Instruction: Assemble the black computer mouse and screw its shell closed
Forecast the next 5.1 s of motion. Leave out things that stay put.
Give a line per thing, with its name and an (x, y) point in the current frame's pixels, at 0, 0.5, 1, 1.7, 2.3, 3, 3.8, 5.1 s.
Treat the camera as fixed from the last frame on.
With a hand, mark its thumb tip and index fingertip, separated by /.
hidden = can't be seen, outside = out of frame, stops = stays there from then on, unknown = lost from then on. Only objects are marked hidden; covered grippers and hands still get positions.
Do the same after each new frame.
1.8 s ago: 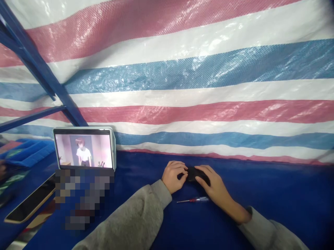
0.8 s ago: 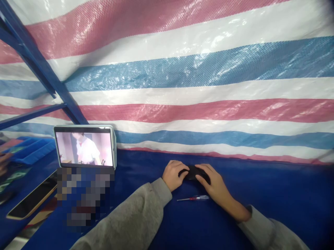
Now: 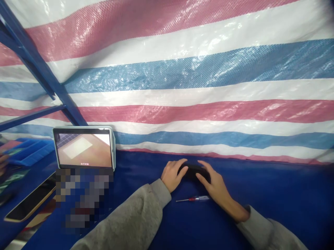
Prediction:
small red and clear screwdriver: (194, 199) (194, 199) (210, 157) (206, 157) (208, 169) hidden hidden (208, 168)
left hand: (187, 168)/(188, 161) (193, 180)/(196, 167) (194, 180)/(197, 168) (195, 182)/(198, 169) stops
right hand: (199, 174)/(198, 162) (205, 196)/(201, 195) (209, 158)/(209, 158) (206, 158)/(206, 160) (212, 160)/(200, 157) (210, 159)/(197, 152) (211, 163)/(193, 156) (212, 160)/(196, 151)

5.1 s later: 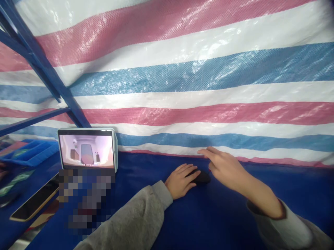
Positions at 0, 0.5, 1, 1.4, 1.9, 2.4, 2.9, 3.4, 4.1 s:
small red and clear screwdriver: (210, 170) (209, 163) (209, 163) (209, 167) (209, 165) stops

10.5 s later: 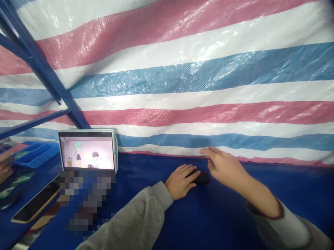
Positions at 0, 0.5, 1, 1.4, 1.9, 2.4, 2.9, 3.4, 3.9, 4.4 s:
black computer mouse: (199, 176) (199, 177) (199, 176) (199, 176) (196, 173) (193, 173) (195, 178) (197, 180) (196, 185) (196, 185)
black mouse top shell: hidden hidden hidden hidden hidden hidden (195, 175) (197, 178) (196, 169) (194, 167)
small red and clear screwdriver: (209, 162) (209, 163) (212, 160) (213, 160) (202, 190) (199, 197) stops
right hand: (212, 160)/(202, 154) (213, 160)/(202, 154) (217, 158)/(205, 151) (217, 157)/(205, 151) (211, 187)/(199, 186) (201, 180)/(194, 170) (197, 182)/(197, 169) (199, 185)/(198, 170) (203, 174)/(200, 164) (206, 171)/(202, 162)

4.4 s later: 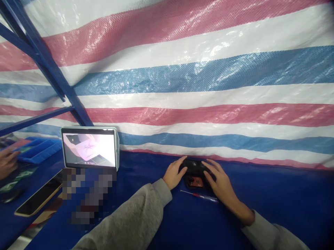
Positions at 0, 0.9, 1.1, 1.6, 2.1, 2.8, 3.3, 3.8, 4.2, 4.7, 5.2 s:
green and brown circuit board: (196, 182) (198, 175) (199, 170) (200, 169) (199, 168) (199, 169) (200, 170) (198, 168) (198, 169) (198, 169) (200, 170)
left hand: (186, 168)/(187, 157) (195, 177)/(197, 170) (195, 173)/(197, 165) (194, 174)/(199, 164) (192, 172)/(196, 162) (193, 174)/(196, 164) (196, 175)/(196, 163) (195, 173)/(194, 162) (194, 173)/(194, 163) (194, 174)/(194, 161) (196, 176)/(196, 162)
right hand: (206, 171)/(203, 162) (204, 176)/(202, 165) (202, 175)/(201, 165) (203, 174)/(204, 163) (205, 174)/(204, 164) (204, 175)/(204, 166) (207, 173)/(206, 179) (204, 175)/(204, 163) (203, 175)/(203, 163) (204, 176)/(203, 165) (207, 173)/(208, 184)

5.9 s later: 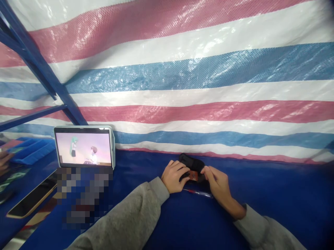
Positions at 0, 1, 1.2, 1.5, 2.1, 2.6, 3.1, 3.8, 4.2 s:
black mouse top shell: (192, 162) (192, 162) (192, 162) (191, 163) (191, 162) (193, 165) (191, 166) (191, 172) (192, 172)
left hand: (190, 177)/(191, 171) (192, 180)/(191, 173) (192, 180)/(191, 173) (191, 179)/(191, 172) (191, 177)/(191, 172) (192, 177)/(189, 158) (190, 174)/(189, 157) (190, 185)/(188, 157) (188, 184)/(188, 157)
right hand: (206, 169)/(203, 177) (205, 169)/(203, 177) (205, 169)/(203, 177) (204, 170)/(201, 170) (201, 168)/(199, 168) (206, 166)/(207, 164) (202, 168)/(200, 160) (196, 177)/(194, 161) (196, 177)/(193, 164)

